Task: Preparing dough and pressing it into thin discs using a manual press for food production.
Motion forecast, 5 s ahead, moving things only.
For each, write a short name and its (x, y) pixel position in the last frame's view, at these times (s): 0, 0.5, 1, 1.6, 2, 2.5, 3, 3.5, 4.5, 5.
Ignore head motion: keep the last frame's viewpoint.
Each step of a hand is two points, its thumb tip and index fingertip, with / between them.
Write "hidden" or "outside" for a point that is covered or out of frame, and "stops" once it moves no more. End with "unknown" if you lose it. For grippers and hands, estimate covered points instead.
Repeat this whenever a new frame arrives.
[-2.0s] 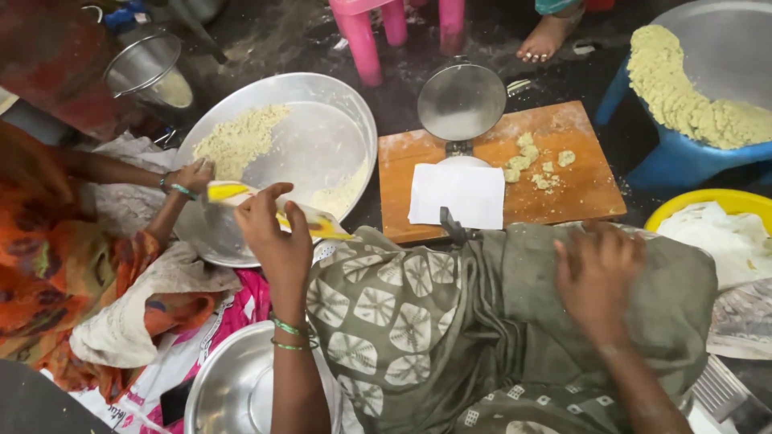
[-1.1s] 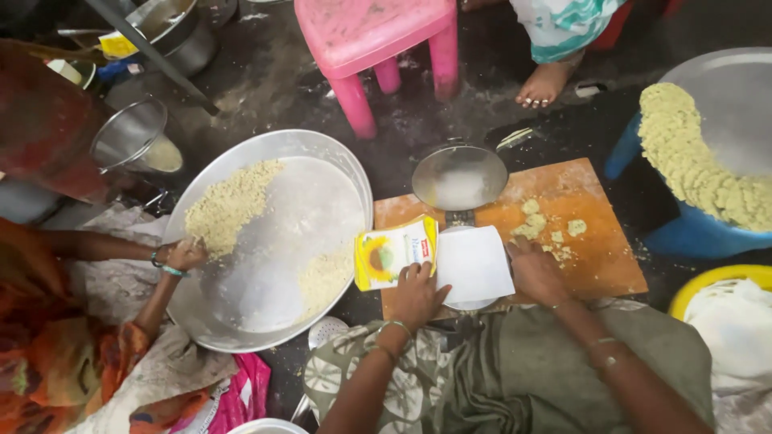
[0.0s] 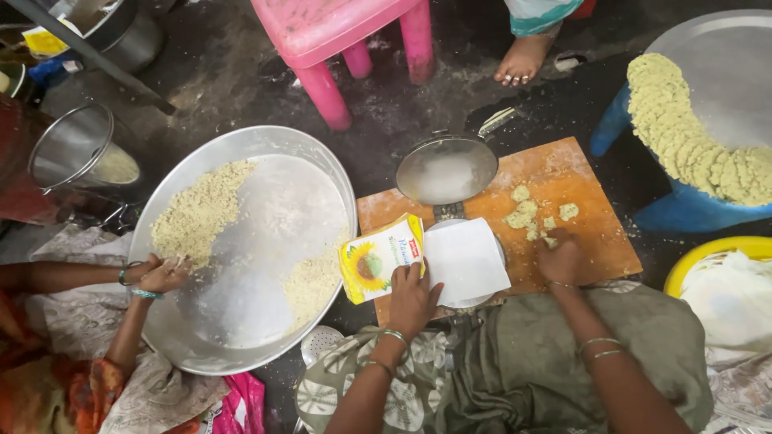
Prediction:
yellow and white plastic sheet: (422, 260) (421, 260) (420, 259) (419, 260) (419, 259) (420, 259) (419, 259) (414, 269) (433, 243) (460, 258)
pale yellow dough portion: (550, 241) (534, 234) (546, 248) (536, 239) (547, 244) (550, 248) hidden hidden hidden hidden
left hand: (441, 287)/(425, 260) (439, 287)/(422, 259) (438, 286)/(420, 257) (436, 287)/(418, 258) (436, 286)/(420, 258) (436, 285)/(420, 257) (435, 284)/(419, 256) (393, 267)/(390, 247) (444, 254)/(444, 237) (461, 278)/(450, 249)
right hand: (536, 241)/(547, 234) (525, 239)/(532, 230) (545, 224)/(537, 229) (563, 224)/(541, 231) (551, 234)/(538, 229) (547, 236)/(556, 234) (561, 239)/(551, 263) (539, 241)/(538, 267) (466, 246)/(454, 226) (492, 252)/(495, 233)

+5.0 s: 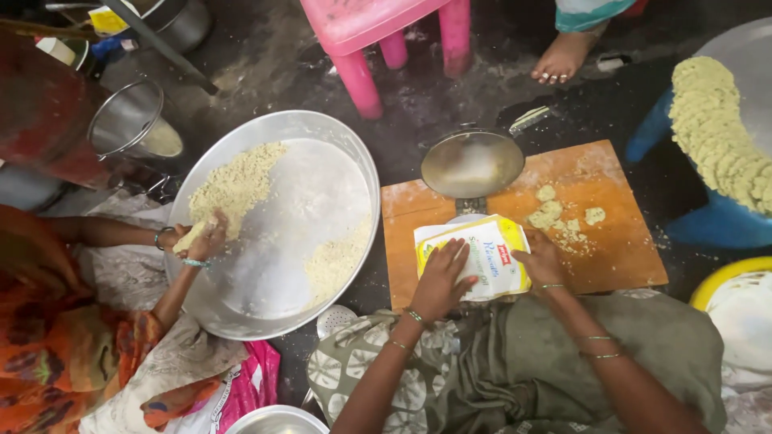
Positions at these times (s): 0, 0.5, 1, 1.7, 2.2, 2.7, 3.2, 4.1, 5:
yellow and white plastic sheet: (476, 257) (467, 254) (423, 246) (423, 246) (423, 246) (423, 246) (423, 246) (451, 264) (419, 270)
round metal press lid: (472, 164) (472, 164) (467, 238) (486, 252) (475, 259) (480, 247) (475, 191) (458, 167) (458, 167)
left hand: (476, 277)/(467, 246) (487, 295)/(477, 255) (430, 269)/(440, 263) (446, 289)/(440, 297) (453, 293)/(433, 300) (447, 277)/(432, 288) (417, 178)/(418, 202) (434, 265)/(422, 269) (420, 265)/(408, 273)
right hand: (510, 253)/(514, 235) (504, 177)/(527, 151) (492, 263)/(490, 257) (434, 252)/(440, 232) (448, 203)/(463, 199) (433, 202)/(436, 206) (422, 347)/(422, 328) (482, 295)/(480, 288) (489, 280)/(488, 276)

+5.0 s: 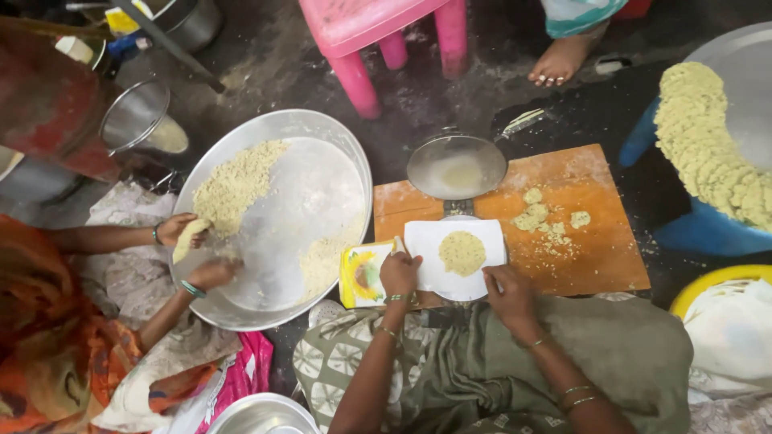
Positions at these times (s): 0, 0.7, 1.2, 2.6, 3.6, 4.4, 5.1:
yellow and white plastic sheet: (420, 263) (465, 231) (439, 251) (403, 240) (420, 228) (435, 238) (441, 246)
pale yellow dough portion: (462, 252) (513, 250) outside outside stops
pale yellow dough portion: (538, 212) (538, 212) (538, 212) (562, 206) hidden (561, 222) (565, 231)
left hand: (423, 258)/(411, 265) (453, 233)/(447, 234) (400, 262)/(393, 262) (414, 248)/(401, 237) (438, 268)/(432, 256) (430, 263)/(416, 244) (447, 275)/(428, 262)
right hand: (487, 274)/(486, 271) (525, 249)/(520, 241) outside (552, 217)/(557, 203) (611, 187)/(597, 210) (568, 211)/(565, 207) (566, 207)/(569, 216)

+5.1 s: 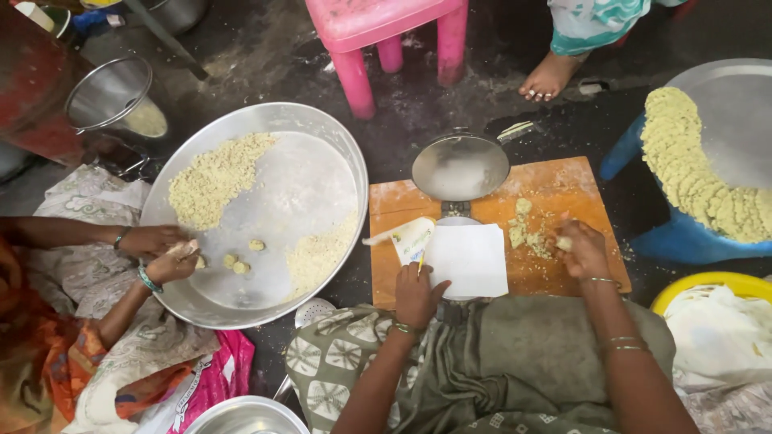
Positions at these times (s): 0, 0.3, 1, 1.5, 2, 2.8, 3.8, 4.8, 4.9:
yellow and white plastic sheet: (444, 254) (442, 252) (442, 253) (443, 251) (440, 250) (439, 257) (473, 261) (470, 271) (418, 260)
round metal press lid: (461, 168) (461, 168) (461, 168) (461, 168) (461, 168) (461, 168) (461, 168) (464, 224) (471, 252)
pale yellow dough portion: (563, 244) (560, 249) (552, 261) (546, 270) (524, 270) hidden hidden hidden hidden
left hand: (449, 283)/(430, 270) (448, 283)/(429, 270) (443, 280)/(429, 265) (445, 278)/(430, 265) (445, 277)/(432, 263) (408, 263)/(395, 247) (473, 255)/(476, 242) (421, 259)/(440, 255) (417, 260)/(435, 277)
right hand: (562, 221)/(564, 230) (581, 234)/(570, 253) (571, 233)/(557, 263) (563, 244)/(549, 255) (543, 248)/(533, 260) (470, 270)/(459, 242) (504, 253)/(513, 233) (495, 239)/(490, 225) (499, 272)/(489, 251)

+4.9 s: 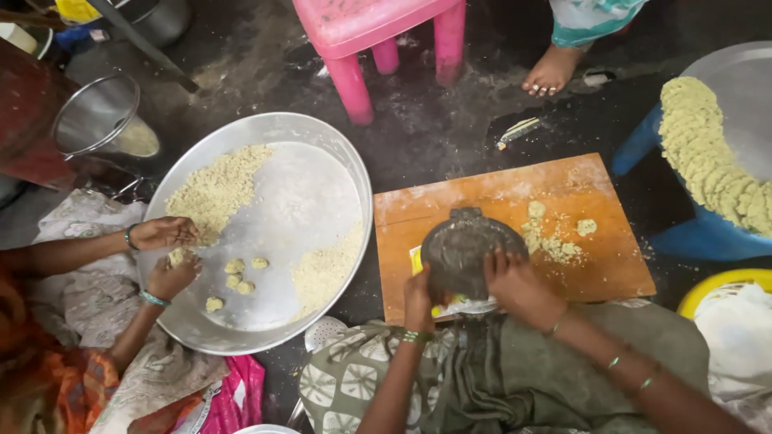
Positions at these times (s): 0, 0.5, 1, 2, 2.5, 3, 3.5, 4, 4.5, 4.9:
yellow and white plastic sheet: (464, 306) (464, 306) (464, 306) (464, 306) (464, 306) (477, 273) (465, 268) (467, 270) (463, 266) (422, 262)
round metal press lid: (473, 257) (481, 266) (470, 266) (481, 271) (488, 190) (477, 176) stops
left hand: (419, 267)/(437, 283) (449, 294)/(437, 301) (450, 297)/(437, 303) (442, 284)/(430, 295) (425, 159)/(421, 180) (445, 233)/(452, 248) (483, 273)/(480, 285) (470, 270)/(464, 274) (426, 275)/(433, 272) (418, 284)/(411, 273)
right hand: (502, 275)/(491, 255) (415, 309)/(424, 289) (441, 210)/(461, 216) (450, 313)/(455, 305) (433, 356)/(442, 342) (501, 280)/(512, 264) (503, 286)/(515, 278) (492, 303)/(492, 294) (504, 310)/(498, 300) (499, 306)/(495, 298)

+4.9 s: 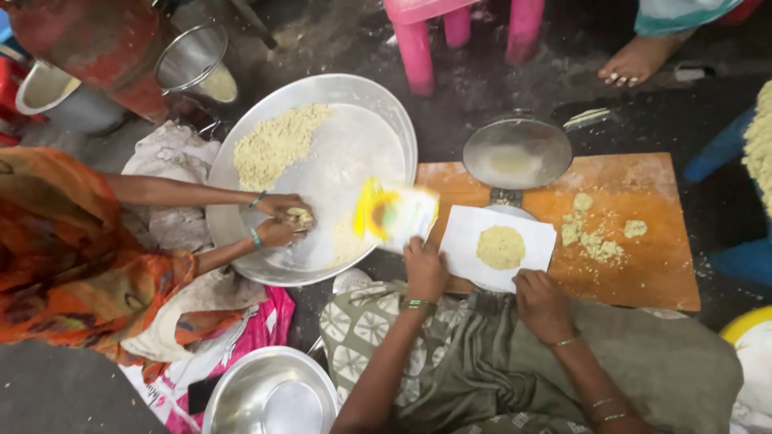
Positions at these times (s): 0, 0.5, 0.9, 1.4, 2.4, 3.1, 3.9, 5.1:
yellow and white plastic sheet: (444, 231) (472, 238) (500, 229) (483, 234) (473, 232) (477, 232) stops
pale yellow dough portion: (501, 247) (498, 243) (533, 248) outside hidden hidden hidden hidden
small yellow dough lump: (635, 228) (635, 228) (635, 228) (635, 228) (633, 208) hidden hidden hidden
left hand: (438, 253)/(432, 242) (465, 234)/(456, 237) (502, 233)/(500, 219) (449, 249)/(444, 246) (414, 243)/(423, 237) (445, 241)/(444, 227) (479, 262)/(467, 232) (481, 261)/(469, 231)
right hand: (517, 289)/(513, 281) (515, 271)/(517, 264) (538, 241)/(523, 228) outside (620, 226)/(615, 210) (579, 234)/(592, 220) (585, 229)/(591, 220) (596, 212)/(613, 197)

